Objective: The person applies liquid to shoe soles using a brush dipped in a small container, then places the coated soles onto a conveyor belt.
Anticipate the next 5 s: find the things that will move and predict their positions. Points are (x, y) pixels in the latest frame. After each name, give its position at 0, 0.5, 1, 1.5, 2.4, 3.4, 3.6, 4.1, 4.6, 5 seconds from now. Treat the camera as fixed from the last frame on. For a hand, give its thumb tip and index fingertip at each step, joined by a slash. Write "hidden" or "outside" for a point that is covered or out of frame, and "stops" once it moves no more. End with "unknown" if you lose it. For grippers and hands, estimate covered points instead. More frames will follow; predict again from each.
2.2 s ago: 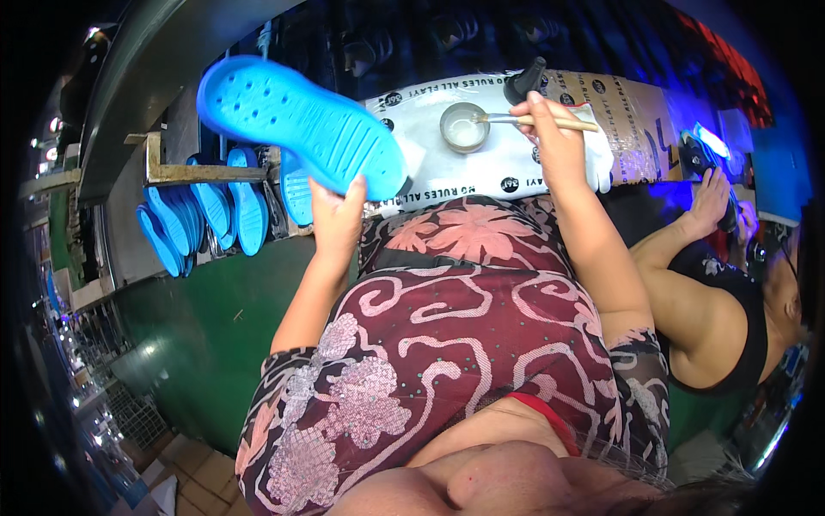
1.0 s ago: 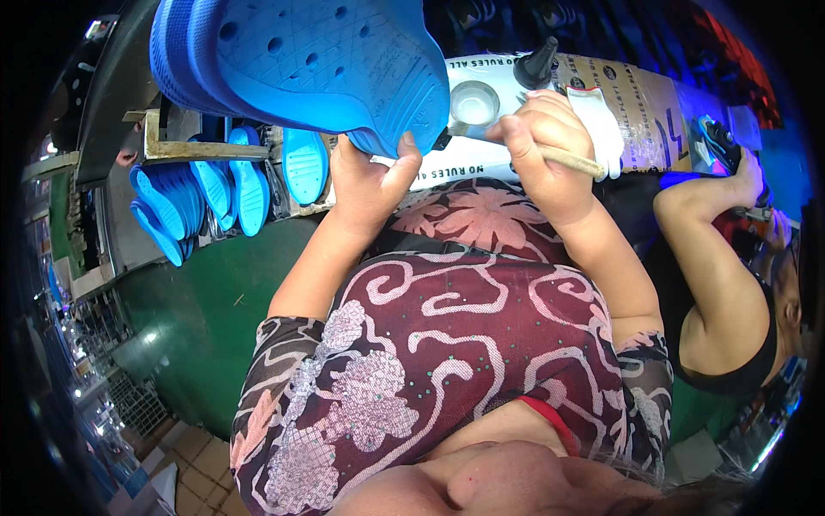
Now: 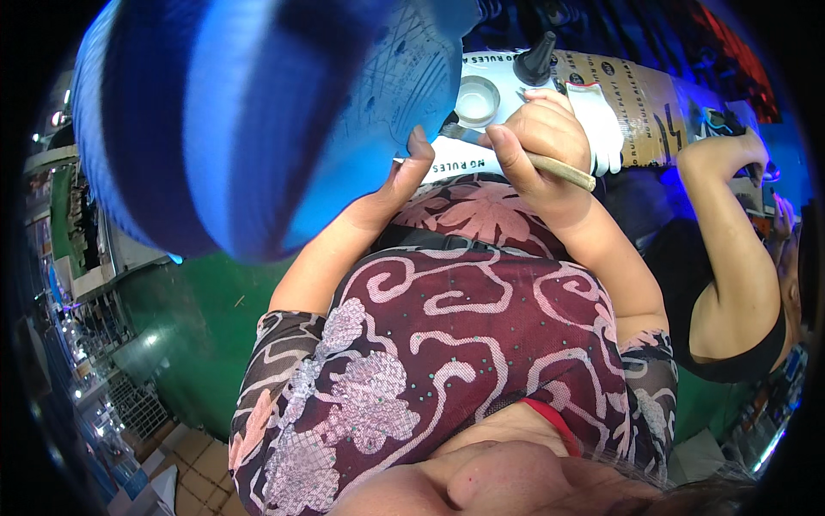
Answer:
wooden-handled brush: (518, 155) (618, 145) (633, 179) (599, 160) (548, 137) (450, 151) (451, 156) (456, 168) (469, 171) (484, 168)
small bunch of blue shoe soles: (284, 116) (238, 60) hidden hidden hidden hidden hidden hidden hidden hidden
small bunch of blue shoe soles: hidden hidden hidden hidden (317, 184) (287, 79) (287, 81) (279, 79) (252, 91) (242, 89)
left hand: (422, 136)/(407, 95) (324, 135)/(299, 85) unknown
right hand: (493, 130)/(506, 144) (613, 116)/(589, 125) (647, 161)/(621, 164) (605, 139)/(581, 146) (558, 110)/(538, 128) (425, 130)/(436, 147) unknown

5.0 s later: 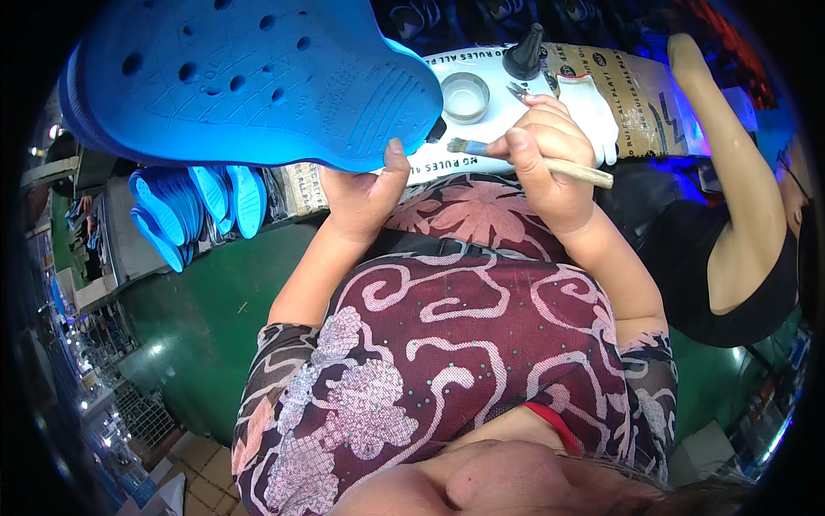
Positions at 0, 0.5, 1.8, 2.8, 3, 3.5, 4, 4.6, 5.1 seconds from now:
wooden-handled brush: (528, 160) (599, 161) (522, 110) (481, 113) (474, 108) (474, 115) (463, 116) (454, 89) (467, 80)
small bunch of blue shoe soles: (271, 84) (351, 42) hidden hidden hidden hidden hidden hidden hidden
small bunch of blue shoe soles: (247, 196) (247, 196) (213, 206) (160, 208) (163, 211) (163, 211) (258, 255) (259, 163) (246, 169)
small bunch of blue shoe soles: (211, 191) (211, 191) (211, 191) (202, 205) (200, 209) (195, 201) (274, 265) (288, 181) (191, 196)
small bunch of blue shoe soles: (226, 213) (226, 213) (226, 213) (232, 200) (234, 196) (240, 182) (325, 258) (328, 187) hidden
left hand: (398, 147)/(376, 114) (337, 176)/(372, 107) (224, 232)/(239, 232) (176, 242)/(185, 239) (194, 234)/(190, 243) (201, 224)/(205, 226) (274, 316)/(275, 290) (266, 217)/(261, 202) (288, 228)/(291, 195)
right hand: (509, 131)/(507, 149) (593, 133)/(572, 146) (526, 78)/(509, 107) (473, 74)/(469, 103) (464, 72)/(459, 101) (471, 78)/(466, 110) (454, 81)/(443, 115) (429, 78)/(436, 88) (443, 63)/(447, 81)

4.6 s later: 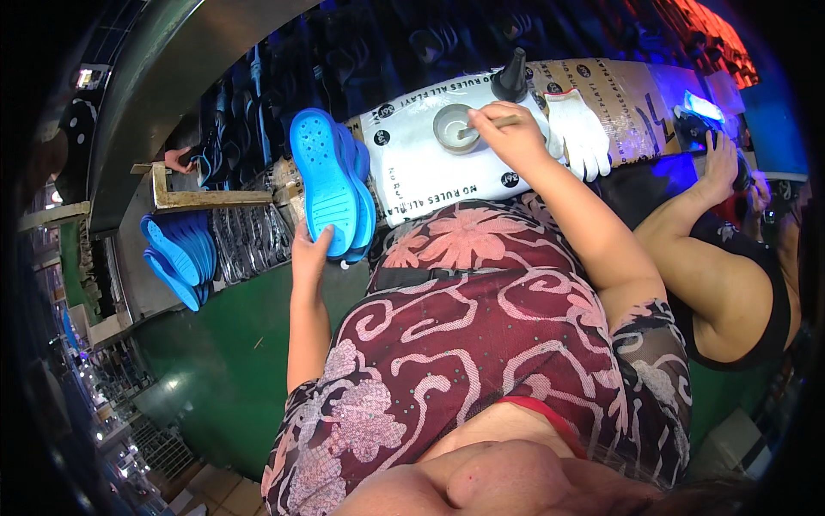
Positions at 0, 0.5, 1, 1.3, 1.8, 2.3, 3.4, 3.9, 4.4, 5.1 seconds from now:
wooden-handled brush: (492, 124) (503, 118) (541, 125) (512, 177) (519, 173) (512, 180) (507, 188) (529, 175) (557, 172) (562, 159)
small bunch of blue shoe soles: (324, 181) (334, 184) (339, 104) (327, 108) (309, 115) (302, 124) (297, 136) (292, 128) (310, 112) (347, 140)
small bunch of blue shoe soles: (357, 196) (331, 219) stops
left hand: (326, 228)/(319, 216) (369, 233)/(363, 207) (399, 162)/(371, 139) (409, 166)/(377, 138) (405, 173)/(372, 146) (406, 178)/(373, 152) (411, 183)/(385, 153) (410, 185)/(380, 157) (396, 176)/(367, 145) (393, 193)/(365, 163)
right hand: (474, 115)/(478, 122) (486, 105)/(487, 118) (547, 93)/(519, 115) (489, 160)/(491, 174) (494, 153)/(497, 167) (485, 163)/(492, 174) (476, 175)/(486, 185) (505, 148)/(504, 169) (544, 142)/(530, 163) (573, 125)/(543, 147)

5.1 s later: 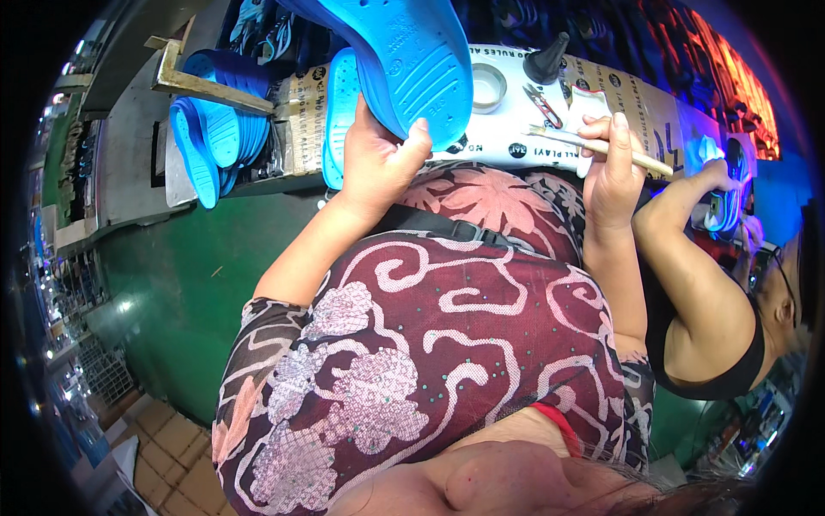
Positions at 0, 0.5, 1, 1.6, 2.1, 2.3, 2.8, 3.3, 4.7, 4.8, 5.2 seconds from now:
wooden-handled brush: (601, 147) (600, 152) (614, 173) (589, 177) (526, 123) (532, 132) (513, 121) (450, 129) (445, 144) (442, 145) (453, 143)
small bunch of blue shoe soles: (393, 58) (380, 30) (597, 82) hidden hidden hidden hidden hidden hidden hidden hidden
small bunch of blue shoe soles: (340, 119) (340, 119) (340, 119) (340, 119) (340, 119) (257, 98) (222, 111) (263, 44) (299, 52) stops
left hand: (426, 124)/(403, 87) (423, 124)/(404, 82) (494, 156)/(546, 109) (729, 54)/(721, 35) (289, 145)/(280, 133) (294, 145)/(286, 142) (290, 151)/(308, 144) (340, 108)/(330, 81) (358, 117)/(344, 92) stops
right hand: (621, 120)/(585, 130) (611, 132)/(582, 140) (611, 146)/(587, 154) (594, 154)/(573, 162) (524, 102)/(504, 116) (539, 107)/(517, 125) (523, 91)/(501, 112) (431, 94)/(432, 121) (415, 117)/(430, 134) (411, 121)/(426, 136) (431, 112)/(434, 138)

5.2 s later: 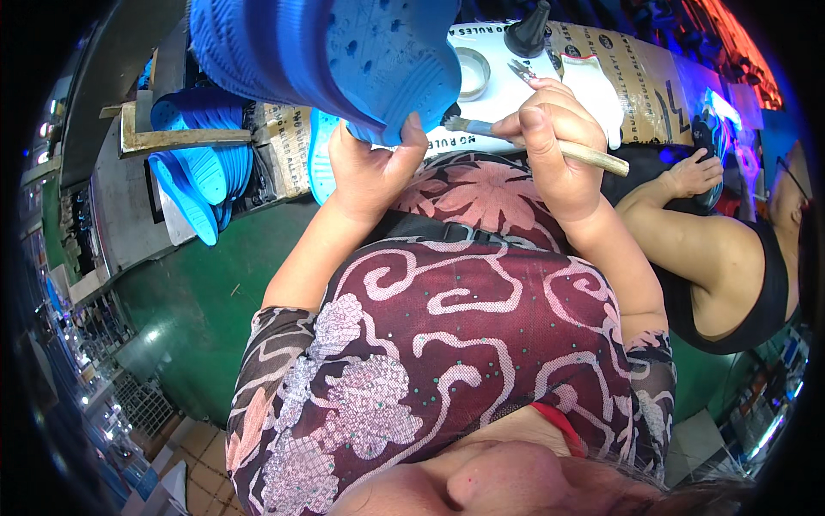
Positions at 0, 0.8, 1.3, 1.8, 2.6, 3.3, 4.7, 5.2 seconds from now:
wooden-handled brush: (536, 142) (611, 136) (602, 167) (578, 158) (557, 137) (486, 150) (502, 165) (501, 154)
small bunch of blue shoe soles: (342, 62) (365, 29) hidden hidden hidden hidden hidden hidden
small bunch of blue shoe soles: (322, 152) (322, 152) (322, 152) (322, 152) (234, 106) (270, 63) (269, 74) (235, 76)
left hand: (412, 120)/(397, 94) (371, 158)/(377, 90) unknown
right hand: (514, 112)/(511, 136) (613, 108)/(588, 119) (607, 143)/(589, 154) (577, 132)/(554, 144) (561, 106)/(537, 125) (455, 126)/(462, 143) (464, 145)/(485, 154) (483, 123)/(476, 142)

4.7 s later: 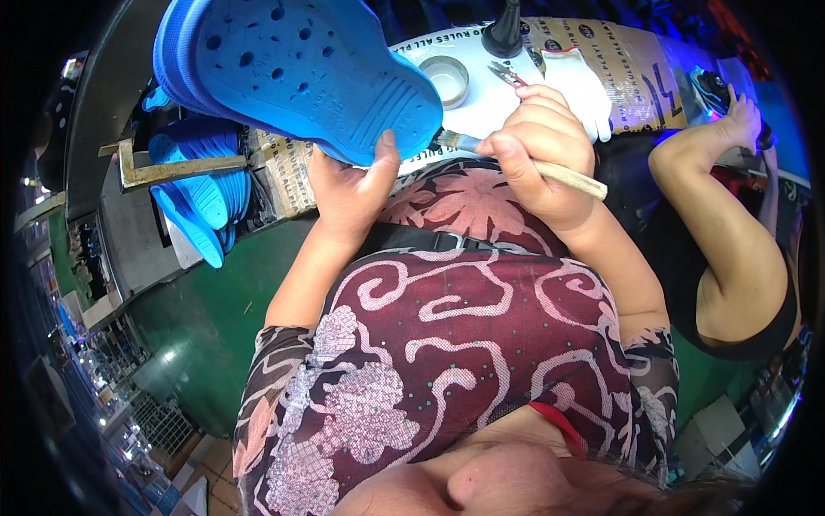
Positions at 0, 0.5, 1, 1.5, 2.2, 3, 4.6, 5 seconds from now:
wooden-handled brush: (522, 160) (522, 150) (521, 160) (587, 136) (592, 154) (510, 102) hidden hidden
small bunch of blue shoe soles: (309, 80) (288, 77) (283, 88) (246, 96) hidden hidden hidden hidden
tall stack of blue shoe soles: (209, 174) (209, 174) (209, 174) (209, 174) (209, 174) (209, 174) (220, 122) (222, 122)
tall stack of blue shoe soles: (187, 224) (187, 224) (187, 224) (187, 224) (187, 224) (187, 224) (196, 178) (194, 181)
left hand: (391, 135)/(368, 110) (384, 129)/(362, 102) (382, 131)/(354, 107) (320, 134)/(292, 109) unknown
right hand: (487, 144)/(505, 152) (503, 121)/(496, 140) (499, 136)/(498, 150) (586, 102)/(560, 121) (589, 130)/(576, 143) (507, 51)/(468, 96) (193, 70)/(204, 78) (176, 74)/(189, 84)

